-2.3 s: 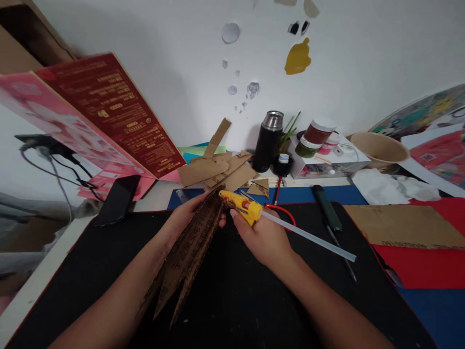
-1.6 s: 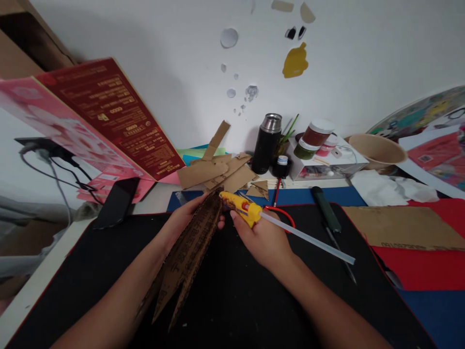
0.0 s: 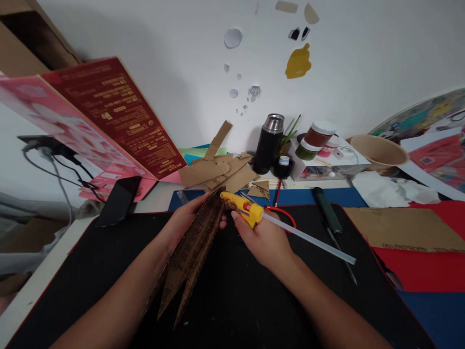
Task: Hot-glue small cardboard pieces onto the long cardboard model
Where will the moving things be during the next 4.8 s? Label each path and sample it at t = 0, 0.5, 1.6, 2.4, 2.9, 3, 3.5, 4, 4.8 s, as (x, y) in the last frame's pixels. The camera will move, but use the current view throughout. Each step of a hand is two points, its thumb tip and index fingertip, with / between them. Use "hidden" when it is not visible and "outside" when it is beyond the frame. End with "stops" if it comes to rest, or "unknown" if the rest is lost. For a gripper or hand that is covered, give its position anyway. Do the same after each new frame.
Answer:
yellow hot glue gun: (246, 208) (244, 210) (241, 211) (238, 214) (245, 209) (245, 209) (249, 205) (208, 245) (214, 269)
long pointed cardboard model: (191, 252) (191, 253) (191, 252) (192, 251) (193, 251) (193, 252) (192, 247) (114, 209) (191, 252)
left hand: (209, 196)/(227, 203) (210, 196)/(227, 204) (209, 197)/(226, 206) (210, 196)/(225, 203) (211, 195)/(226, 203) (211, 195)/(226, 203) (207, 193)/(221, 202) (95, 152)/(127, 157) (207, 193)/(224, 200)
right hand: (235, 212)/(230, 211) (234, 214)/(230, 212) (231, 217)/(225, 215) (229, 219)/(223, 219) (234, 212)/(231, 212) (234, 212)/(231, 211) (238, 208)/(233, 208) (209, 254)/(211, 247) (228, 211)/(224, 217)

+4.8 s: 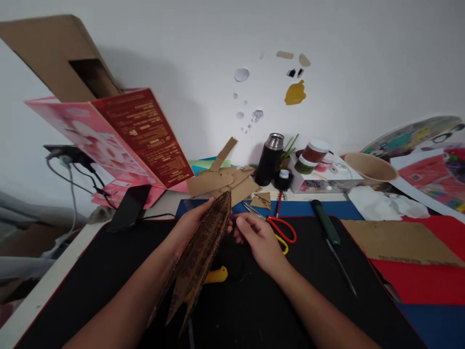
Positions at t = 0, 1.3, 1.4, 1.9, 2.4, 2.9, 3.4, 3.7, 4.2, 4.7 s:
long pointed cardboard model: (199, 257) (223, 260) (218, 262) (213, 262) (211, 259) (212, 259) (212, 261) stops
left hand: (214, 201)/(230, 208) (231, 220)/(227, 214) (231, 219)/(227, 216) (231, 219)/(229, 220) (222, 216)/(226, 215) (225, 214)/(227, 219) (226, 215)/(230, 219) stops
right hand: (235, 218)/(230, 224) (236, 216)/(238, 224) (241, 213)/(240, 225) (241, 212)/(241, 224) (233, 218)/(231, 222) (234, 216)/(232, 221) (235, 216)/(237, 224) stops

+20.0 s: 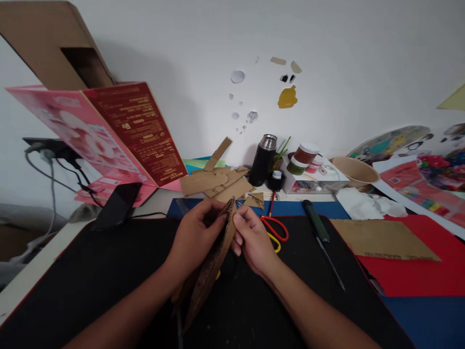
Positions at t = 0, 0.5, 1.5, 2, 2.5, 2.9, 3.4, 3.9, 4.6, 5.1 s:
left hand: (226, 215)/(229, 212) (226, 215)/(229, 213) (226, 216)/(232, 214) (225, 215)/(232, 214) (225, 216)/(231, 214) (226, 216)/(231, 213) (224, 216)/(230, 213) (226, 222)/(235, 211) stops

